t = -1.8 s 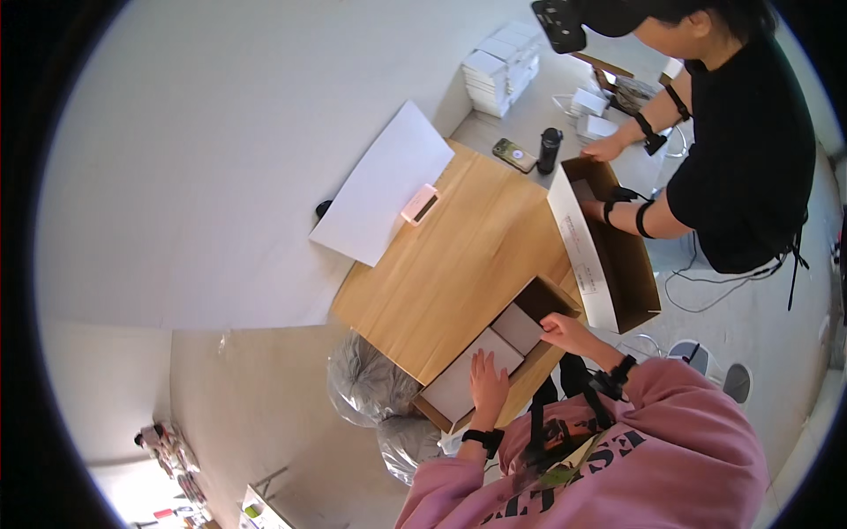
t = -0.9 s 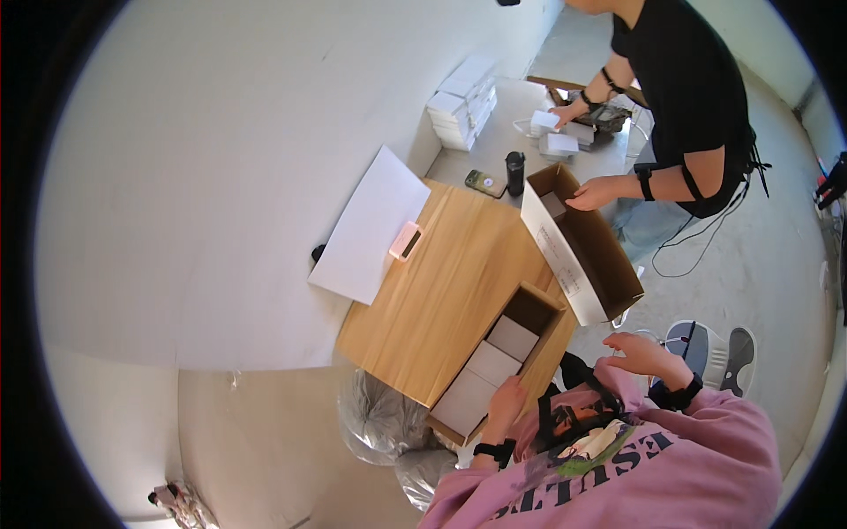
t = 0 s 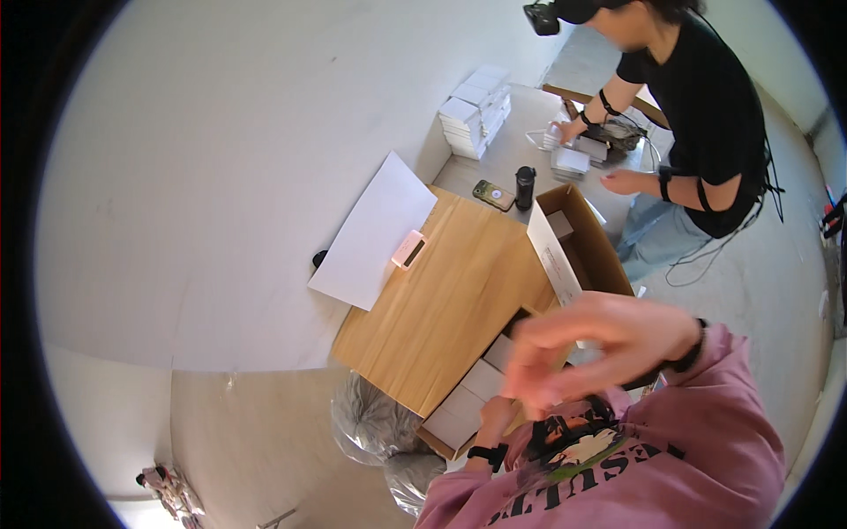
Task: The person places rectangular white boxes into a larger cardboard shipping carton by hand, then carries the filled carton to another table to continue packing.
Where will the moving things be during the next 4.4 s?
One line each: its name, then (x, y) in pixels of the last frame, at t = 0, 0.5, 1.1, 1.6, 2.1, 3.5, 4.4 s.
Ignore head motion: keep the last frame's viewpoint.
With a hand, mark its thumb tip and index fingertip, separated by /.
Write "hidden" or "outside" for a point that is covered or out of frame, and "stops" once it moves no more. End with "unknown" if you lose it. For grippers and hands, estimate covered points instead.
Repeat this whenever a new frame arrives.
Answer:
stack of flat white boxes: (459, 118) (459, 118) (459, 118) (457, 112) (453, 113) (407, 213) (485, 399)
left hand: (514, 403)/(510, 392) (517, 407)/(514, 408) (529, 425)/(518, 422) (530, 436)/(517, 422) (529, 431)/(517, 420) (530, 404)/(518, 401) (451, 424)/(463, 394)
right hand: (541, 398)/(527, 391) (402, 157)/(399, 161) (483, 120)/(488, 132) (476, 112)/(484, 122) (471, 113)/(481, 120) (470, 212)/(455, 217) (521, 408)/(507, 364)

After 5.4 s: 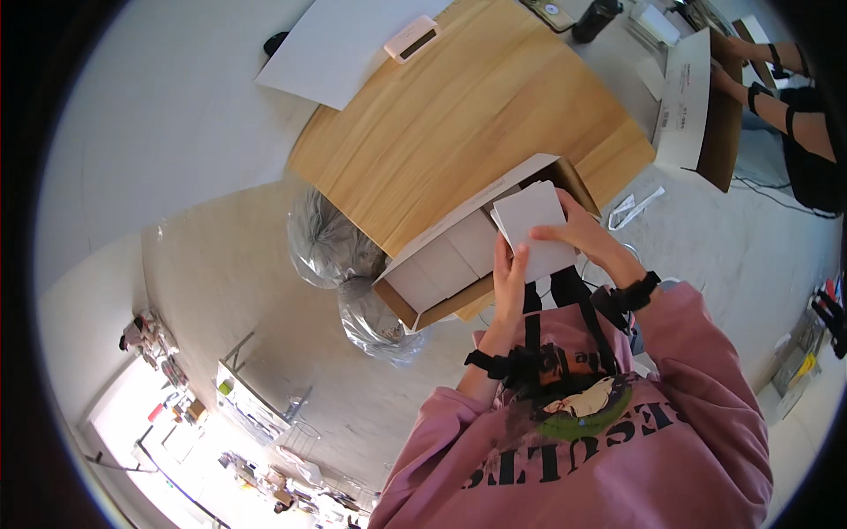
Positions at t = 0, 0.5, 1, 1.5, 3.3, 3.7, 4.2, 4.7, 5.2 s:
stack of flat white boxes: (532, 230) (512, 218) (512, 226) (511, 225) (516, 218) (523, 217) stops
left hand: (522, 244)/(510, 226) (498, 244)/(506, 236) (532, 242)/(517, 232) (532, 244)/(512, 233) (510, 248)/(518, 219) stops
right hand: (533, 233)/(539, 193) (524, 213)/(532, 183) (532, 219)/(532, 194) (530, 223)/(538, 195) (543, 186)/(552, 180) (535, 192)/(539, 182) (535, 194)/(540, 177) (530, 180)/(530, 167) (531, 191)/(532, 177)

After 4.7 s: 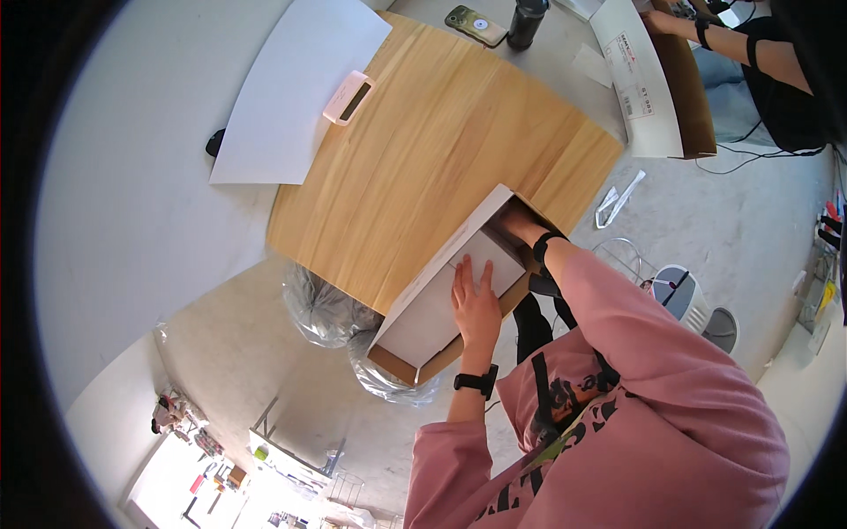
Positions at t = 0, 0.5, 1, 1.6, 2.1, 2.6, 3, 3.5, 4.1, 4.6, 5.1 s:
right hand: (495, 211)/(492, 197) (497, 225)/(494, 209) (513, 237)/(509, 224) (506, 252)/(504, 249) (492, 252)/(491, 249) (494, 224)/(494, 212) (489, 221)/(487, 210) (487, 211)/(483, 204) (483, 219)/(484, 214) (480, 219)/(479, 211) (488, 223)/(483, 217)

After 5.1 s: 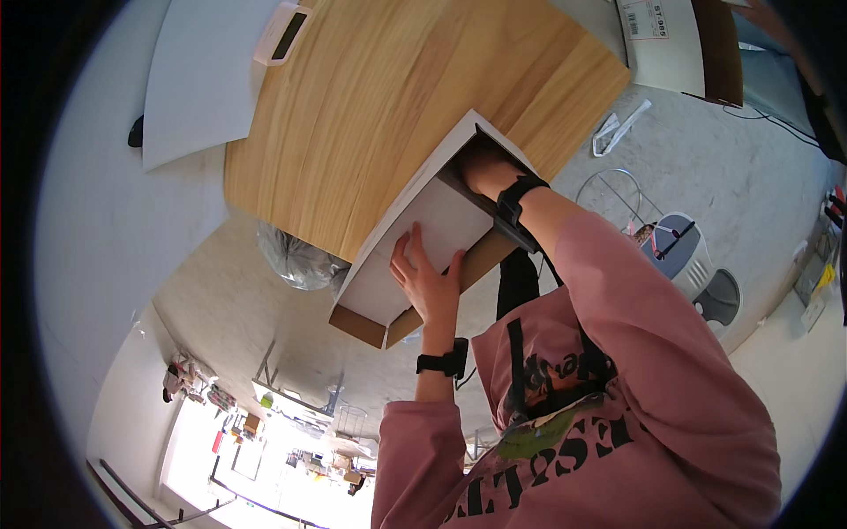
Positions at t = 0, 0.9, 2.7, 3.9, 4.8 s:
right hand: (464, 153)/(460, 144) (460, 158)/(453, 145) (472, 185)/(445, 169) (468, 208)/(443, 180) (454, 192)/(478, 161)

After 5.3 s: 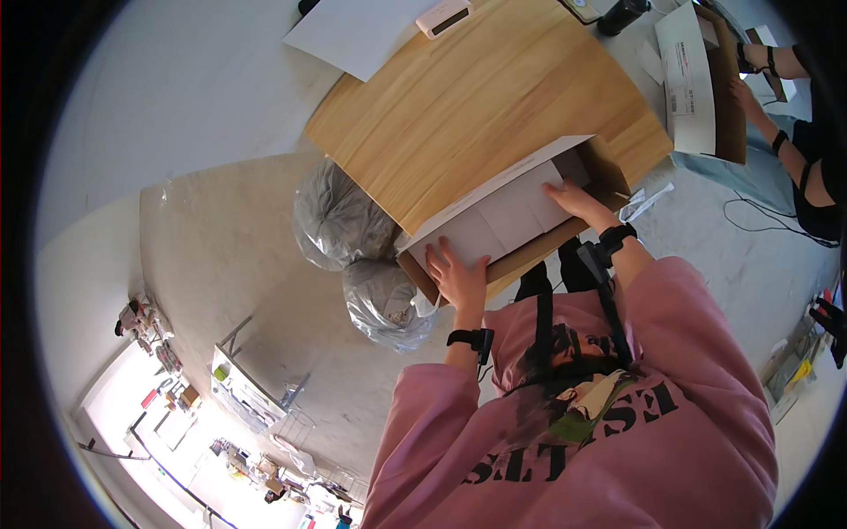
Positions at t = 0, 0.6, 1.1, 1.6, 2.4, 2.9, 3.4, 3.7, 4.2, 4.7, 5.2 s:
stack of flat white boxes: hidden hidden outside outside outside outside outside outside outside (643, 129) (647, 259)
left hand: (486, 260)/(442, 239) (521, 244)/(495, 204) (504, 245)/(476, 206) (578, 177)/(558, 176) (535, 250)/(490, 255) (537, 249)/(492, 260) (541, 245)/(496, 254) (535, 248)/(494, 262) (536, 245)/(504, 242) (540, 202)/(539, 182) (622, 295)/(593, 234)
right hand: (541, 186)/(560, 180) (568, 189)/(582, 167) (642, 165)/(629, 156) outside outside outside outside outside outside (694, 150)/(644, 126) (669, 265)/(623, 221)

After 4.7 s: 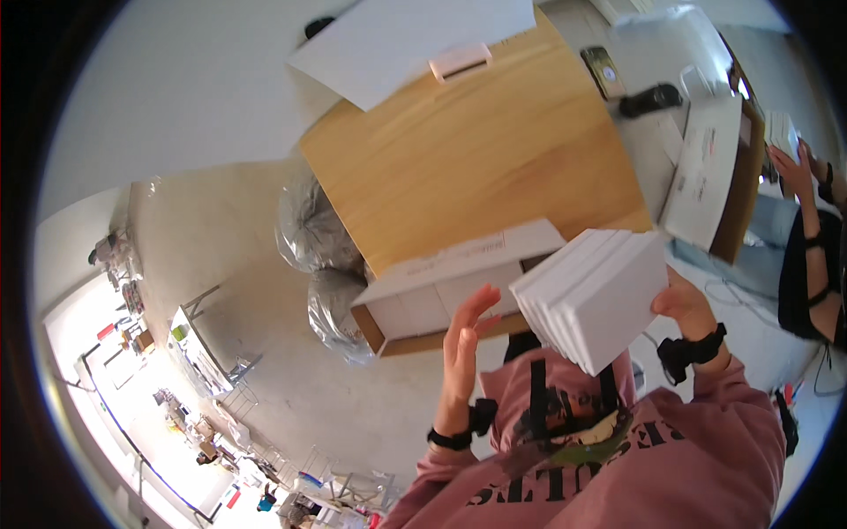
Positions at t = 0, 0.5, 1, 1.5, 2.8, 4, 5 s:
stack of flat white boxes: (592, 296) (559, 396) (554, 308) (540, 289) (541, 280) (543, 272) hidden
left hand: (472, 328)/(487, 291) (534, 409)/(532, 338) (543, 331)/(506, 266) (539, 291)/(531, 274) (549, 278)/(520, 269) (520, 290)/(513, 272) (517, 331)/(507, 323)
right hand: (651, 303)/(614, 255) (587, 396)/(562, 338) (549, 319)/(558, 275) (545, 309)/(568, 259) (551, 297)/(570, 261) (540, 291)/(537, 271) (596, 30)/(605, 35)

